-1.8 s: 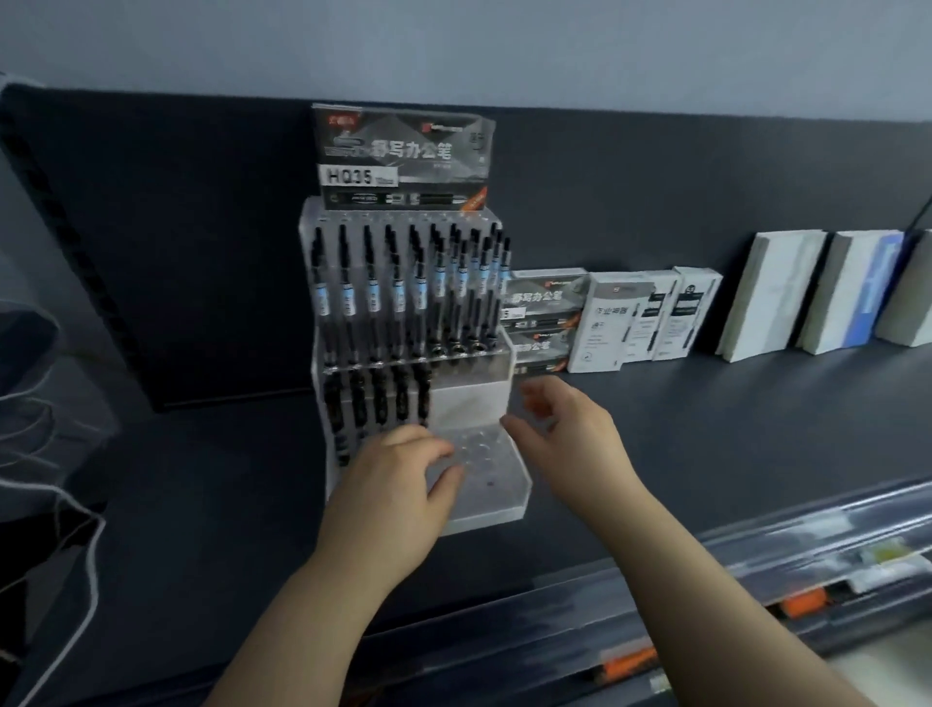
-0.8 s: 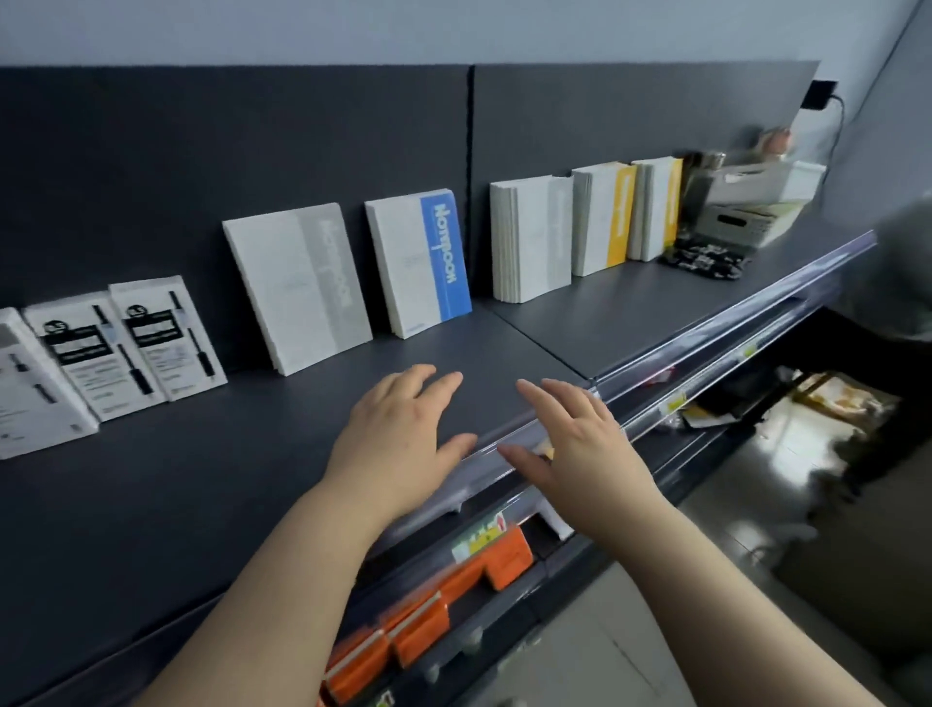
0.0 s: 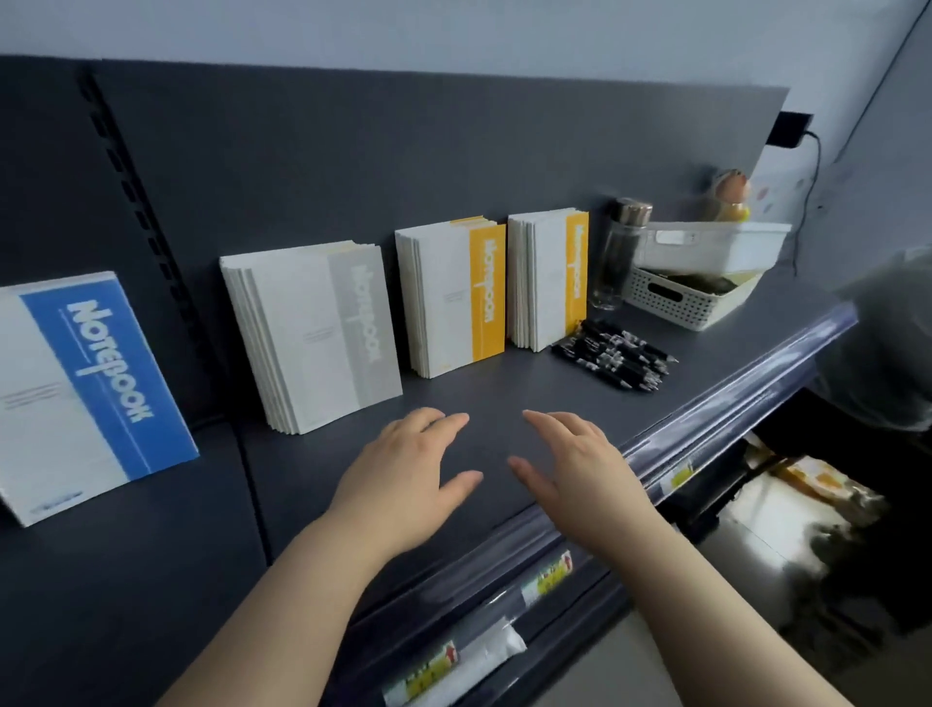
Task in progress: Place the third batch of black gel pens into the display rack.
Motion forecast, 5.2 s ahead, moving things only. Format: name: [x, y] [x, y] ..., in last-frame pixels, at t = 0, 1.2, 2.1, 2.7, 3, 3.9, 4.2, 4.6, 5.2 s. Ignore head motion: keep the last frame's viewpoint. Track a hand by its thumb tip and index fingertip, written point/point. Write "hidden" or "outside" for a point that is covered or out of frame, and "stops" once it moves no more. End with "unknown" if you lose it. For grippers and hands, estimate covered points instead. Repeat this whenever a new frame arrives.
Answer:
bunch of black gel pens: [600, 354] [611, 357] [574, 372] [520, 414] [398, 598] hidden hidden hidden hidden
bunch of black gel pens: hidden hidden [620, 317] [569, 355] [460, 473] hidden hidden hidden hidden
left hand: [485, 461]/[470, 395] [613, 346]/[562, 325] [577, 349]/[584, 347] [526, 366]/[521, 359] [383, 516]/[383, 522] unknown
right hand: [507, 451]/[521, 398] [625, 344]/[630, 343] [620, 325]/[619, 325] [549, 364]/[569, 365] [424, 491]/[459, 499] unknown

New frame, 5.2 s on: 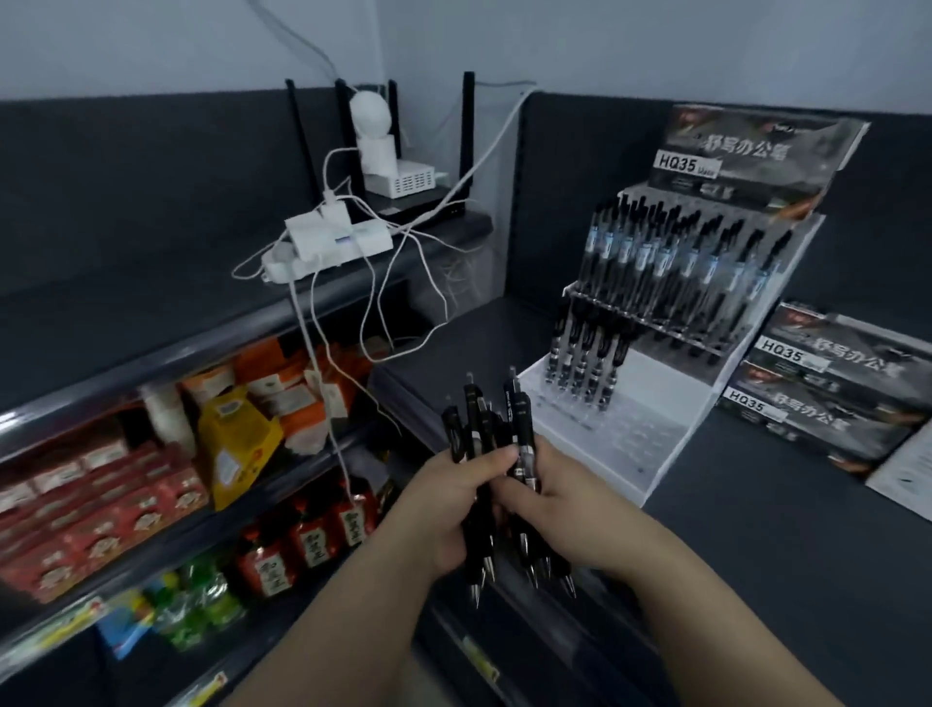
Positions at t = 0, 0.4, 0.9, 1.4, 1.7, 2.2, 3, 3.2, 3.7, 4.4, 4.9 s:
bunch of black gel pens: [475, 493] [490, 405] [504, 352] [527, 354] [529, 356] [522, 359] [535, 368] [542, 371] [554, 358] [544, 361] [559, 365]
bunch of black gel pens: [530, 488] [513, 408] hidden hidden hidden hidden hidden hidden hidden hidden hidden
black gel pen: hidden hidden [617, 330] [661, 360] [656, 355] [636, 378] [627, 355] stops
black gel pen: hidden hidden hidden hidden hidden hidden [558, 365] [575, 373] [675, 334] [648, 376] [639, 358]
left hand: [519, 453]/[525, 452] [514, 399]/[509, 401] [536, 342]/[540, 346] [557, 345]/[562, 347] [560, 349]/[564, 351] [550, 351]/[556, 355] [571, 366]/[580, 356] [583, 365]/[594, 358] [591, 352]/[594, 355] [579, 352]/[583, 351] [598, 351]/[612, 356]
right hand: [488, 470]/[483, 457] [486, 396]/[488, 385] [596, 325]/[586, 347] [659, 344]/[664, 338] [649, 345]/[657, 344] [629, 369]/[642, 375] [574, 337]/[575, 347] [591, 352]/[590, 354] [680, 331]/[687, 318] [646, 376]/[661, 368] [573, 385]/[599, 368]

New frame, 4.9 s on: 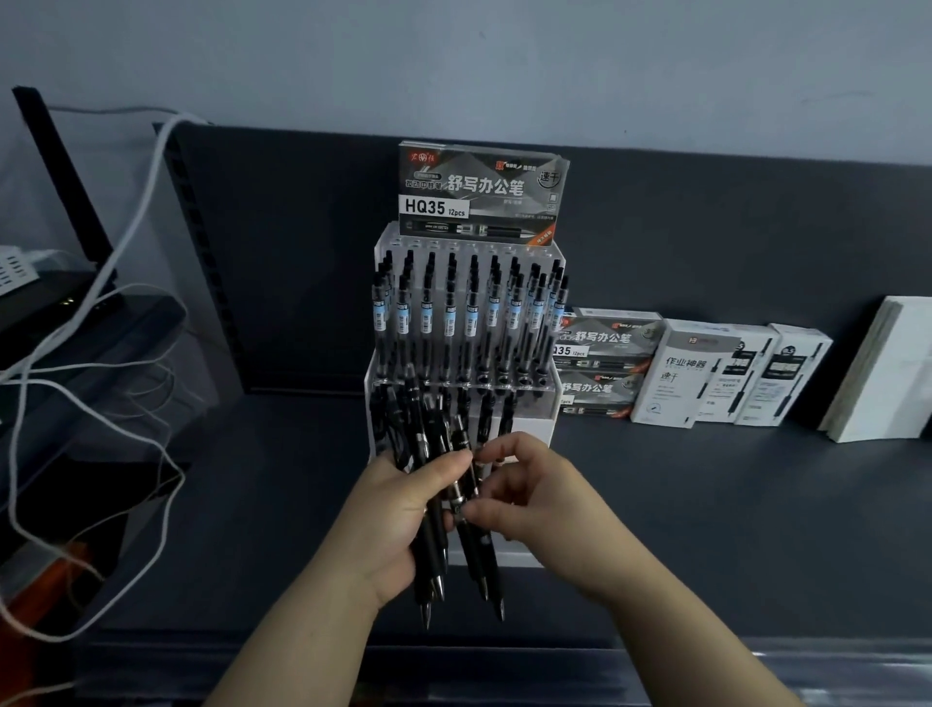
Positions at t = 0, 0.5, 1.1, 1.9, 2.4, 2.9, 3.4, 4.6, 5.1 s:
bunch of black gel pens: [430, 493] [441, 480] [439, 476] [445, 484] [448, 499] [439, 502] [427, 505] [273, 525] [270, 522]
black gel pen: [473, 510] [546, 405] [520, 437] [522, 438] [522, 438] [522, 438] [522, 438] hidden hidden
black gel pen: hidden hidden hidden [488, 495] [569, 404] [544, 438] stops
black gel pen: hidden hidden hidden hidden hidden hidden hidden [367, 450] [380, 423]
left hand: [472, 456]/[477, 446] [482, 451]/[475, 443] [480, 451]/[469, 442] [498, 454]/[492, 449] [466, 437]/[484, 447] [447, 437]/[475, 453] [444, 445]/[465, 458] [307, 460]/[304, 462] [303, 458]/[300, 464]
right hand: [457, 507]/[470, 467] [545, 407]/[539, 394] [514, 456]/[517, 444] [484, 492]/[487, 487] [554, 417]/[560, 421] [538, 447]/[540, 440] [531, 452]/[555, 452] [374, 448]/[382, 440] [384, 427]/[405, 399]

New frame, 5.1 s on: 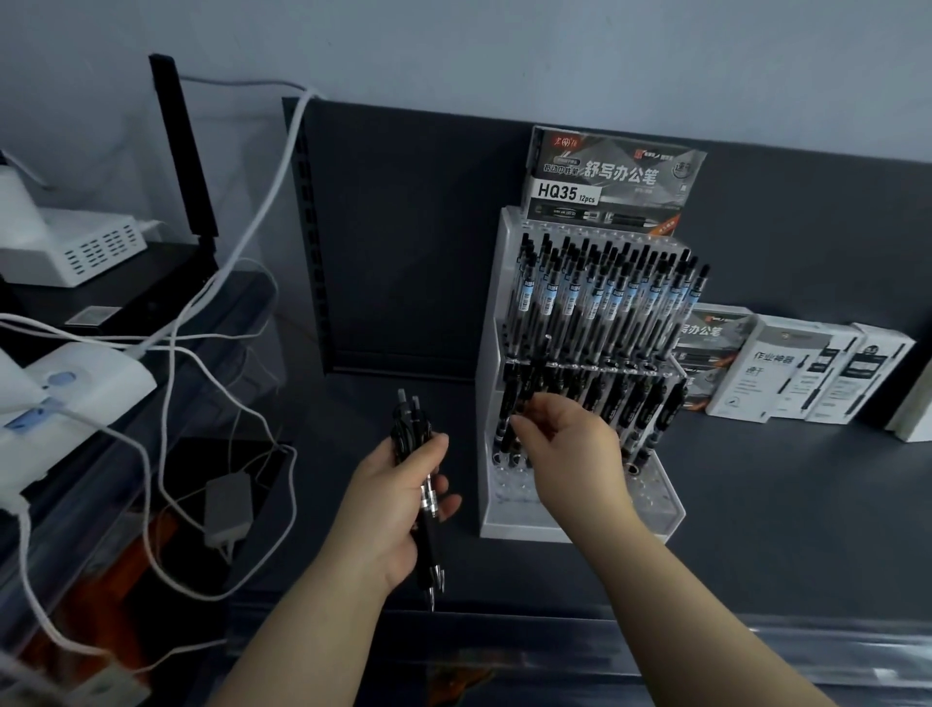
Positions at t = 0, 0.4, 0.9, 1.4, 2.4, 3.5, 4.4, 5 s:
bunch of black gel pens: [422, 493] [421, 494] [420, 499] [427, 503] [436, 500] [470, 510] hidden hidden
black gel pen: [526, 401] [510, 424] stops
black gel pen: hidden hidden hidden hidden [556, 391] [531, 422] stops
black gel pen: hidden hidden hidden hidden hidden [471, 512] [557, 398] [548, 422]
left hand: [449, 432]/[447, 438] [449, 435]/[447, 436] [449, 440]/[448, 440] [455, 443]/[455, 445] [454, 411]/[461, 441] [460, 407]/[490, 446] [463, 417]/[473, 415] [464, 414]/[478, 413]
right hand: [520, 406]/[531, 381] [506, 430]/[512, 429] [507, 432]/[511, 443] [495, 433]/[507, 434] [551, 403]/[550, 392] [459, 499]/[472, 493] [547, 405]/[557, 409] [536, 427]/[554, 432]

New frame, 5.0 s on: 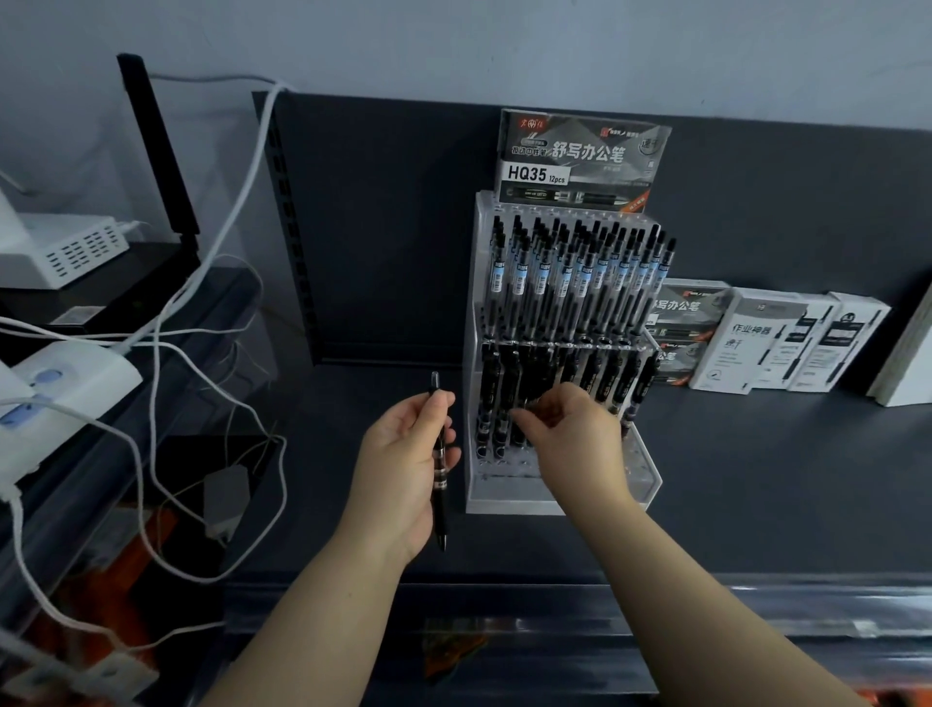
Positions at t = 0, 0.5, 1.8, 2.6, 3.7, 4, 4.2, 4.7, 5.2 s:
black gel pen: [440, 462] [437, 466] [443, 469] [533, 464] [564, 376] [548, 400] [547, 401] [550, 400] hidden
left hand: [441, 393]/[455, 393] [440, 396]/[456, 397] [445, 398]/[464, 399] [534, 410]/[577, 419] [519, 454]/[525, 444] [520, 455]/[526, 447] [521, 454]/[527, 444] [554, 475]/[558, 455] outside
right hand: [515, 404]/[532, 408] [520, 412]/[533, 418] [528, 354]/[539, 366] [540, 390]/[539, 403] [577, 315]/[574, 326] [553, 359]/[553, 361] [550, 360]/[556, 364] [636, 371]/[634, 379] outside

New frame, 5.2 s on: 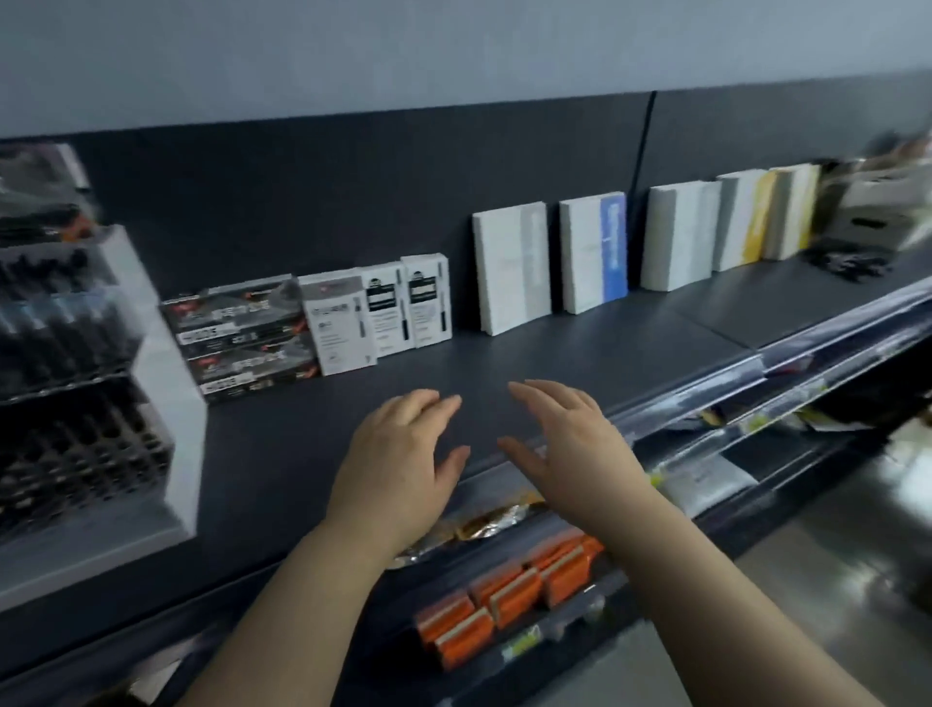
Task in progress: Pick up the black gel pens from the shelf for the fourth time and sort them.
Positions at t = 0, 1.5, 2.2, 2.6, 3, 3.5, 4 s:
bunch of black gel pens: [852, 262] [852, 262] [843, 263] [834, 267] [830, 256] [853, 231] [810, 296]
bunch of black gel pens: hidden hidden hidden hidden [822, 258] [838, 250] [813, 313]
left hand: [473, 435]/[462, 374] [860, 270]/[833, 262] [850, 251]/[812, 252] [846, 263]/[802, 255] [832, 272]/[805, 263] [833, 240]/[839, 237] [808, 288]/[800, 288]
right hand: [493, 431]/[504, 369] [873, 262]/[862, 254] [851, 253]/[852, 255] [839, 259]/[832, 249] [852, 262]/[843, 259] [846, 233]/[858, 229] [811, 291]/[815, 291]

